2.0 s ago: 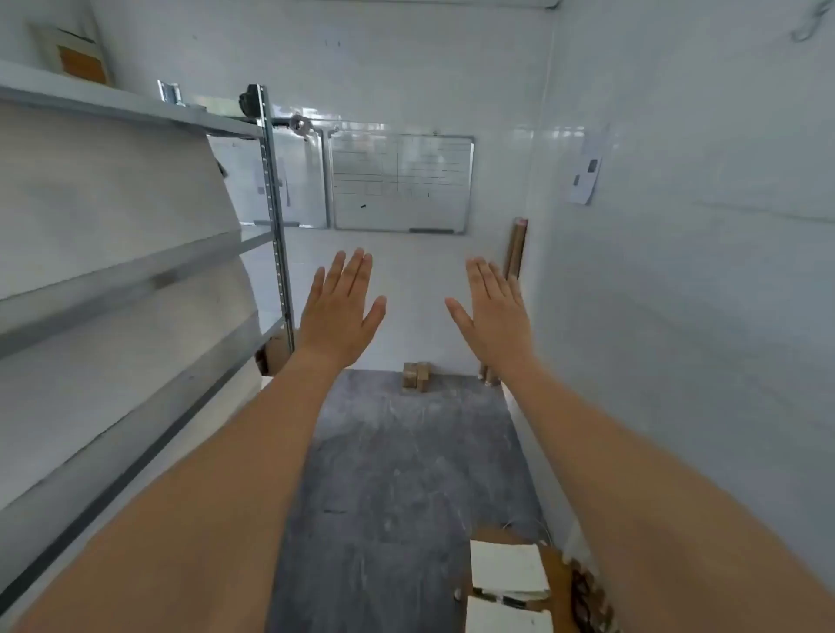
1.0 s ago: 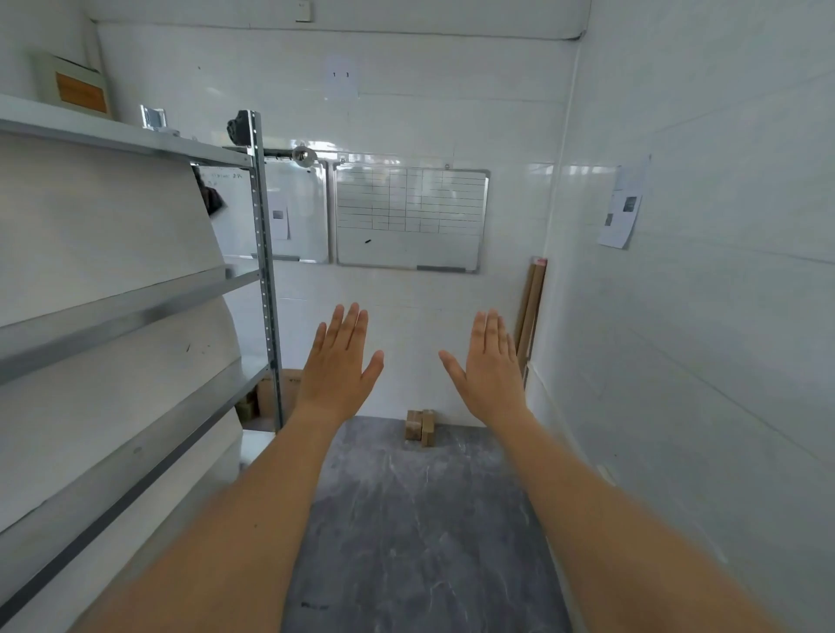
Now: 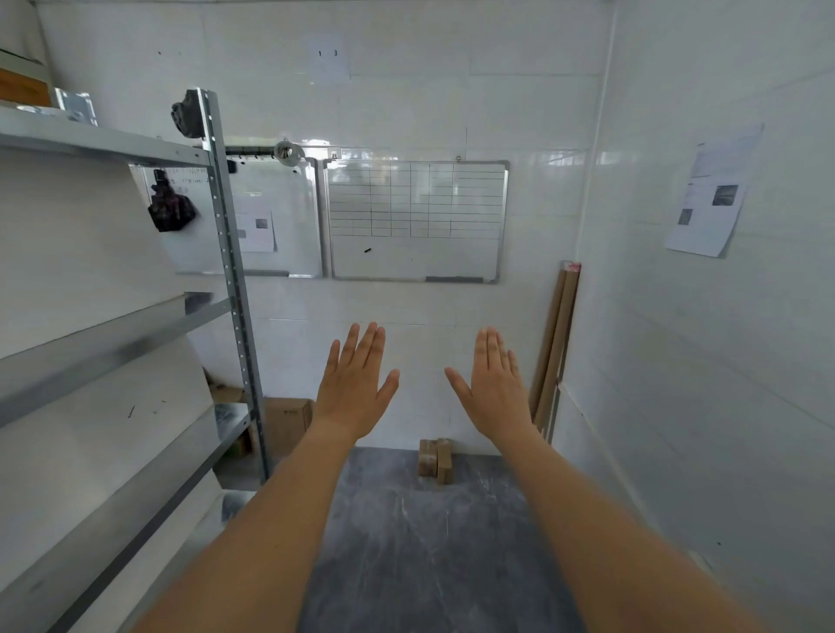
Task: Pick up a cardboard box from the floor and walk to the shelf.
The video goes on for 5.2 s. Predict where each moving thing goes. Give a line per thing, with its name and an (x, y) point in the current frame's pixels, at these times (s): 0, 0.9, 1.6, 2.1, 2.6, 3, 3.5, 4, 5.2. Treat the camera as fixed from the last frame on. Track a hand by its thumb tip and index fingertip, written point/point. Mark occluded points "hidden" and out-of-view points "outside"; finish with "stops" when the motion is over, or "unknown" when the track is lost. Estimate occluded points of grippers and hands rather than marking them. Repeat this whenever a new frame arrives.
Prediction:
left hand: (395, 366)/(375, 323) (423, 314)/(410, 287) (423, 285)/(414, 266) (438, 273)/(429, 260) (441, 274)/(431, 266) (438, 270)/(431, 260) (444, 287)/(438, 281) (440, 322)/(434, 320) (435, 433)/(437, 435)
right hand: (450, 366)/(487, 329) (459, 317)/(478, 295) (448, 287)/(463, 270) (458, 277)/(469, 264) (458, 281)/(467, 270) (455, 273)/(464, 264) (458, 290)/(463, 285) (452, 324)/(456, 322) (449, 432)/(453, 439)

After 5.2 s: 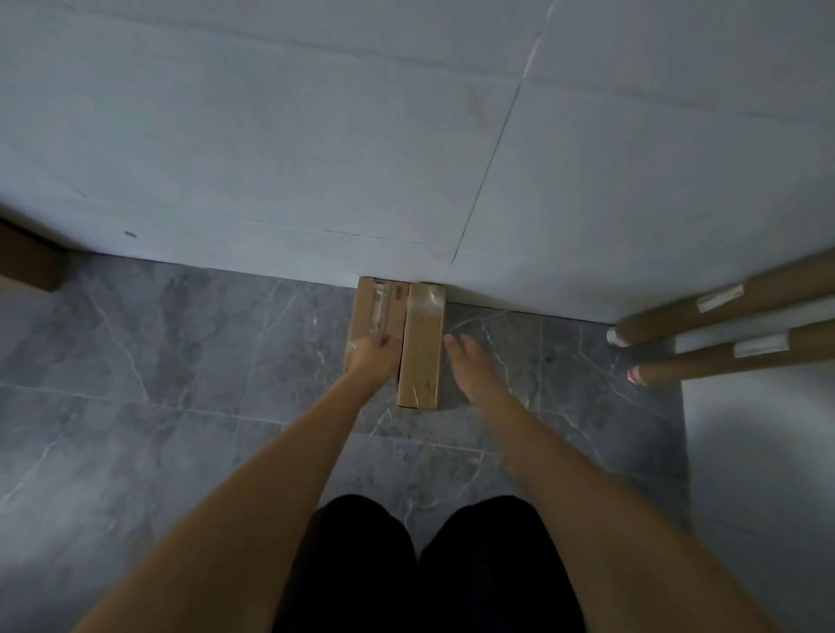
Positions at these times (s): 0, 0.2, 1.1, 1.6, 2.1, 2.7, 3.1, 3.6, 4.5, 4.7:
cardboard box with green note: (421, 345) (421, 345) (434, 352) (436, 360) (448, 376) hidden hidden hidden hidden hidden
left hand: (392, 342)/(400, 353) (395, 338)/(398, 350) (430, 343)/(434, 328) (439, 353)/(437, 329) (468, 376)/(442, 363) unknown
right hand: (445, 334)/(457, 336) (447, 325)/(460, 320) (445, 344)/(433, 352) (450, 353)/(437, 355) (481, 364)/(461, 370) unknown

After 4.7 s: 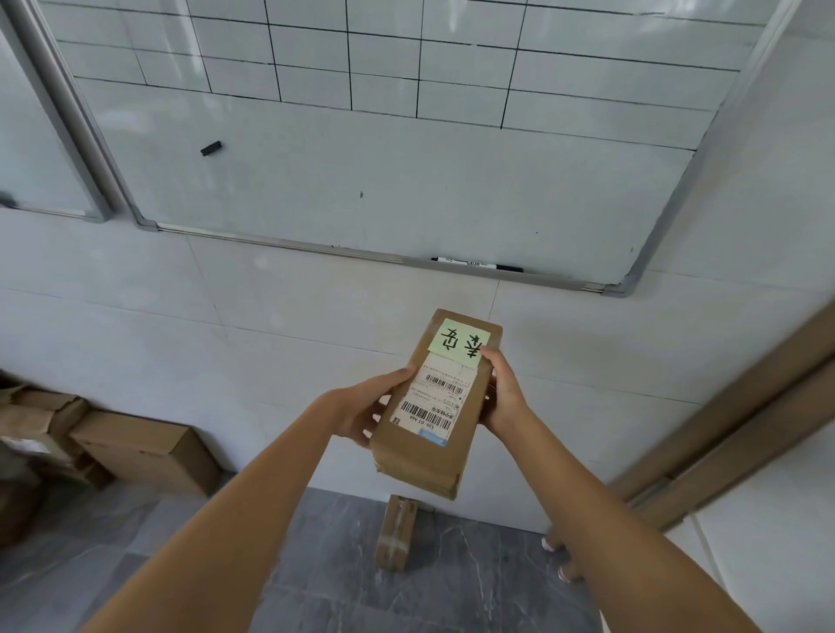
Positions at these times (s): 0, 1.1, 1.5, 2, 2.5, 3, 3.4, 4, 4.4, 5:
cardboard box with green note: (438, 401) (421, 381) (431, 391) (421, 363) (398, 381) (418, 380) (433, 351) (450, 333) (453, 291) (484, 184)
left hand: (419, 369)/(415, 402) (351, 348)/(368, 364) (365, 355)/(373, 373) (352, 345)/(349, 356) (335, 326)/(325, 350) (369, 311)/(362, 327) (395, 310)/(401, 324) (410, 308)/(417, 311) (405, 271)/(419, 279) (418, 163)/(428, 162)
right hand: (473, 348)/(461, 363) (489, 349)/(475, 365) (492, 364)/(483, 373) (488, 353)/(481, 364) (456, 410)/(445, 412) (437, 384)/(434, 382) (452, 362)/(457, 359) (493, 327)/(453, 333) (499, 279)/(462, 290) (534, 185)/(520, 184)

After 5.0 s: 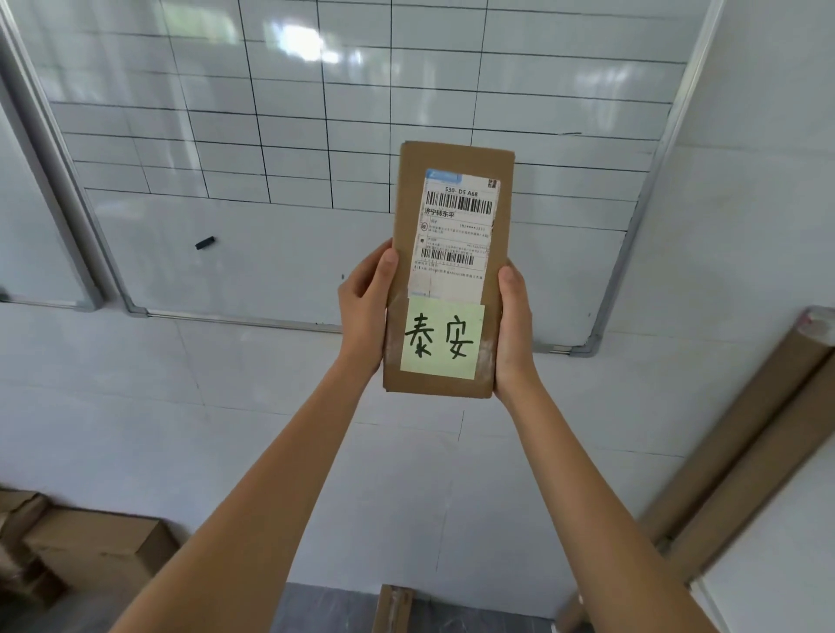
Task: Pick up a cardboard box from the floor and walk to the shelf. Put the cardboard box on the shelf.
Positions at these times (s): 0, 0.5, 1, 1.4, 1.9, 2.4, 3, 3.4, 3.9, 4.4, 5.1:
cardboard box with green note: (449, 269) (453, 275) (421, 306) (342, 359) (229, 395) (85, 434) outside outside hidden hidden hidden
left hand: (390, 255)/(400, 252) (392, 262)/(400, 251) (368, 286)/(379, 288) (292, 337)/(306, 347) (175, 370)/(186, 387) (1, 424)/(11, 446) outside unknown
right hand: (489, 270)/(481, 266) (501, 280)/(489, 266) (460, 306)/(457, 300) (372, 342)/(371, 347) (256, 363)/(247, 379) (112, 391)/(107, 414) outside outside unknown

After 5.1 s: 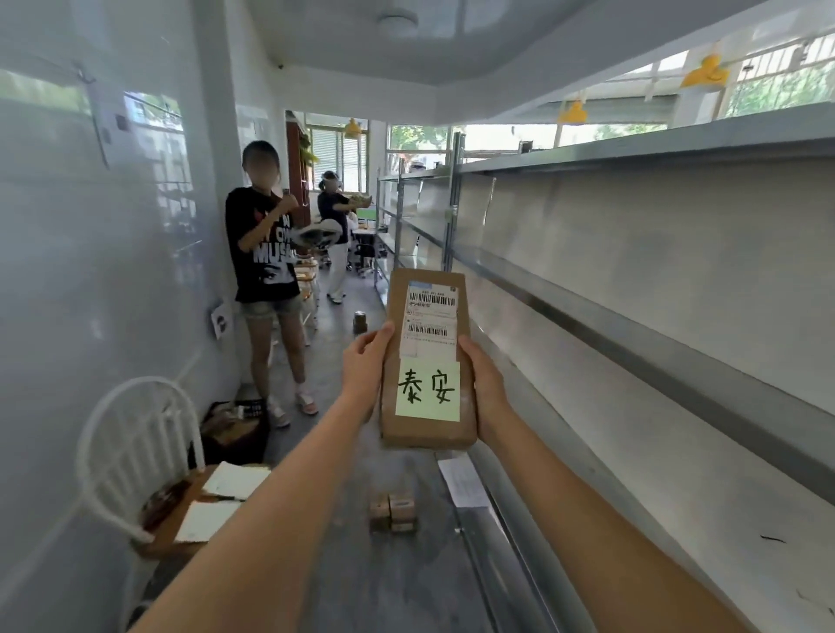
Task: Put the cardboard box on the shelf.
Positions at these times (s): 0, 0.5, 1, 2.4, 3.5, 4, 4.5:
cardboard box with green note: (428, 358) (365, 311) (362, 290) (337, 252) (339, 249) (364, 244) (399, 248)
left hand: (393, 326)/(393, 336) (332, 287)/(336, 297) (337, 271)/(341, 281) (318, 240)/(320, 247) (327, 238)/(328, 244) (353, 234)/(354, 240) (393, 238)/(395, 243)
right hand: (456, 339)/(439, 347) (388, 295)/(377, 303) (379, 276)/(373, 282) (344, 240)/(345, 249) (349, 243)/(346, 246) (372, 239)/(369, 242) (407, 242)/(407, 248)

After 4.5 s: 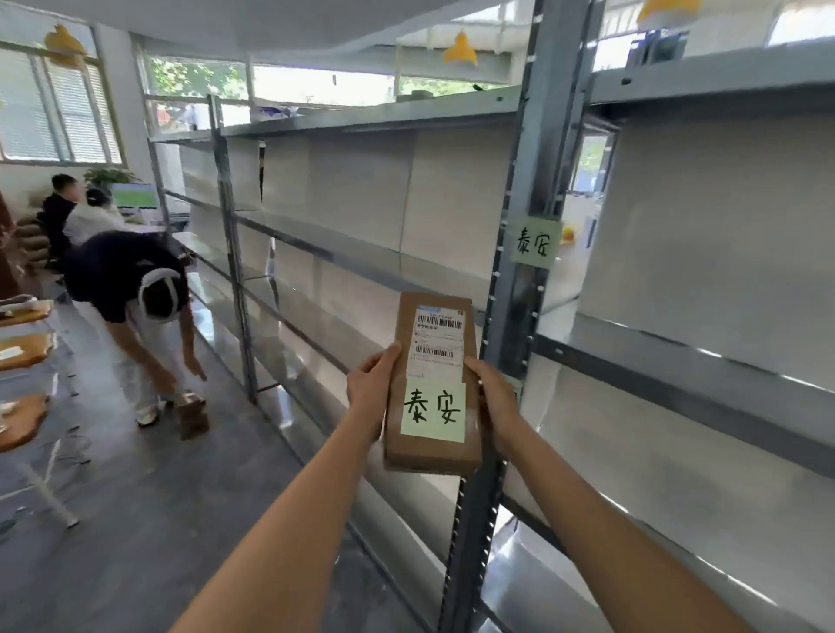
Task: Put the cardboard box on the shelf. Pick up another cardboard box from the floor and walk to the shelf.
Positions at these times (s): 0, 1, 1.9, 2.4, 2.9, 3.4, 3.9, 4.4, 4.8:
cardboard box with green note: (433, 382) (605, 413) (681, 384) (683, 375) (703, 341) (690, 352) (690, 350) (659, 344) (659, 344)
left hand: (402, 347)/(403, 360) (545, 354)/(548, 374) (584, 349)/(572, 359) (576, 317)/(572, 341) (589, 279)/(591, 296) (588, 295)/(591, 311) (607, 288)/(598, 283) (767, 328)/(766, 285) outside
right hand: (464, 360)/(454, 372) (626, 388)/(617, 400) (694, 385)/(748, 434) (762, 384)/(796, 409) (776, 338)/(795, 360) (757, 331)/(766, 362) (750, 334)/(820, 361) outside unknown

